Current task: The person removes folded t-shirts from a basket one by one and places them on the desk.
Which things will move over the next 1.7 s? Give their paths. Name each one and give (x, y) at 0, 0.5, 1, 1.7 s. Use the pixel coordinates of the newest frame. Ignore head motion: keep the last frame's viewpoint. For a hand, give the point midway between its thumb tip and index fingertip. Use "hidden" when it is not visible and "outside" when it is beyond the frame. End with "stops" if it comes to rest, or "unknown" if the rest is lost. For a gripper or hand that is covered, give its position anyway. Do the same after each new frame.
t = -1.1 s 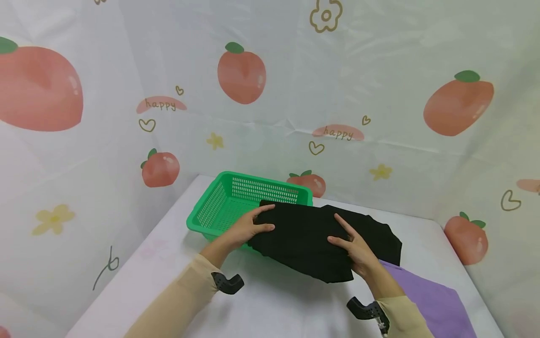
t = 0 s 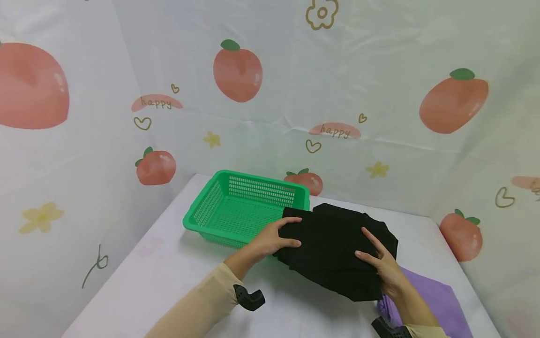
folded black t-shirt: (330, 253) (348, 264) (358, 273) (352, 280)
left hand: (300, 233) (319, 243) (328, 255) (322, 264)
right hand: (359, 241) (377, 250) (385, 258) (379, 274)

